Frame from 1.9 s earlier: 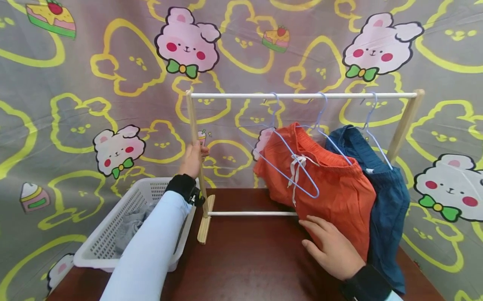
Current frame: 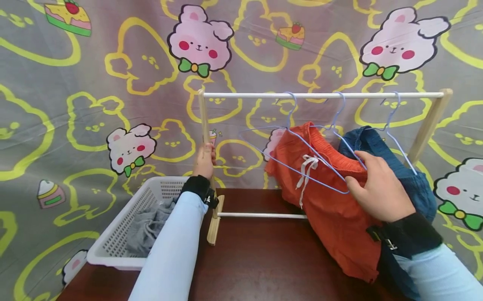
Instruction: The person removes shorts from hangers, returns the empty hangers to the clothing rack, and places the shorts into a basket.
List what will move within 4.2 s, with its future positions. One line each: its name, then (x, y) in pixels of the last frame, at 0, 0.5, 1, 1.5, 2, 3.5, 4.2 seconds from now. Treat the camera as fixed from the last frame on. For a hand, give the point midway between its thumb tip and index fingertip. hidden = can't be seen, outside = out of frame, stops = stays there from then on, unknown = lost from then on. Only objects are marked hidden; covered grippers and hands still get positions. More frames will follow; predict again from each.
orange drawstring shorts: (332, 192) (327, 191) (328, 190) (333, 188) (326, 204) (303, 229) (299, 228)
light blue wire hanger: (334, 134) (333, 134) (335, 131) (342, 128) (332, 149) (292, 191) (284, 193)
right hand: (353, 164) (354, 166) (361, 162) (370, 164) (364, 181) (334, 210) (328, 210)

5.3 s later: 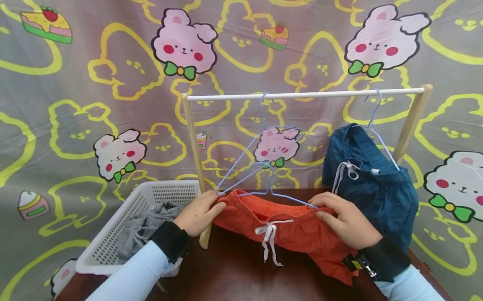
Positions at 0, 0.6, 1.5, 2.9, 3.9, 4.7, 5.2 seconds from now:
orange drawstring shorts: (285, 228) (283, 234) (279, 239) (272, 230) (253, 242) (250, 248) (249, 249)
light blue wire hanger: (269, 195) (270, 197) (266, 198) (251, 184) (261, 192) (261, 200) (264, 201)
left hand: (224, 204) (232, 210) (236, 209) (223, 199) (226, 202) (231, 204) (230, 209)
right hand: (313, 209) (315, 212) (312, 212) (325, 202) (330, 199) (329, 207) (336, 207)

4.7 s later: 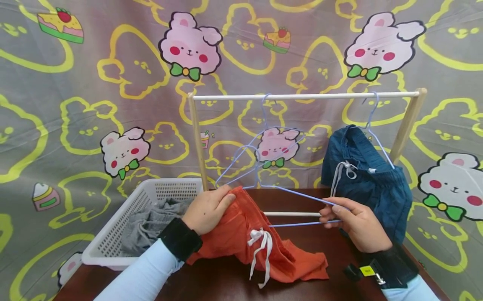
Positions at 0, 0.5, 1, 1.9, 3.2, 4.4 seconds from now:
light blue wire hanger: (262, 196) (266, 197) (277, 194) (305, 180) (330, 134) (318, 142)
left hand: (234, 199) (233, 204) (228, 204) (218, 204) (215, 204) (190, 207)
right hand: (327, 204) (334, 204) (347, 202) (382, 196) (378, 170) (344, 191)

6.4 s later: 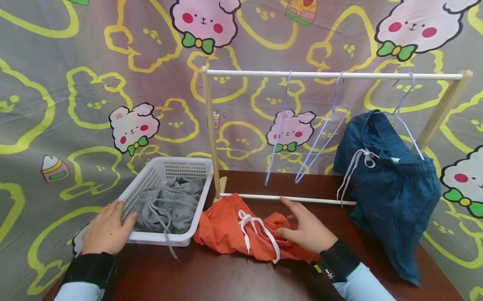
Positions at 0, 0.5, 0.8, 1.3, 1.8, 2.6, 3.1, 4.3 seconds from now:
orange drawstring shorts: (251, 231) (251, 233) (250, 233) (248, 236) (239, 230) (213, 204) (174, 159) (165, 177)
right hand: (277, 215) (244, 236) (244, 240) (251, 238) (250, 218) (216, 187) (184, 137) (175, 172)

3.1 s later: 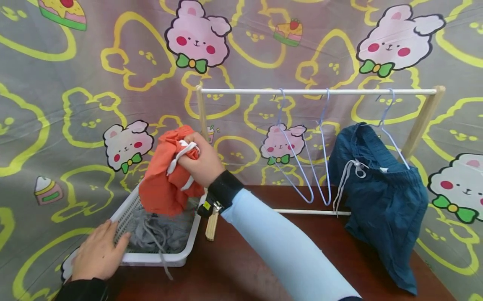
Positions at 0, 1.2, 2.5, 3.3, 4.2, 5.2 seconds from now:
orange drawstring shorts: (170, 173) (159, 191) (165, 186) stops
left hand: (119, 228) (118, 229) (119, 229) (119, 229) (122, 227) (185, 183)
right hand: (179, 151) (170, 187) (188, 186) (224, 195) (280, 217) (302, 221)

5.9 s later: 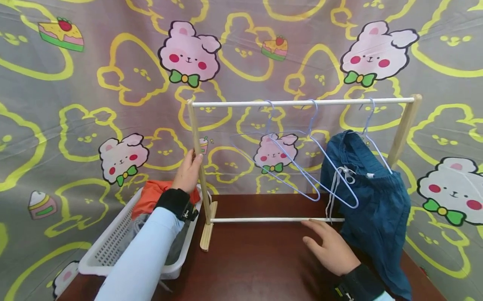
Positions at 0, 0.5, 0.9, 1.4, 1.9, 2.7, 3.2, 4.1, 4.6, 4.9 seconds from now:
dark blue drawstring shorts: (370, 203) (370, 203) (370, 203) (370, 203) (370, 203) (365, 200) (368, 199) (362, 209) (352, 222) (341, 228)
light blue wire hanger: (366, 139) (366, 139) (366, 139) (366, 139) (366, 139) (368, 137) (368, 138) (362, 145) (339, 165) (325, 177)
right hand: (302, 230) (306, 232) (317, 234) (352, 227) (392, 193) (388, 171) (395, 172) (395, 186) (376, 201) (366, 210)

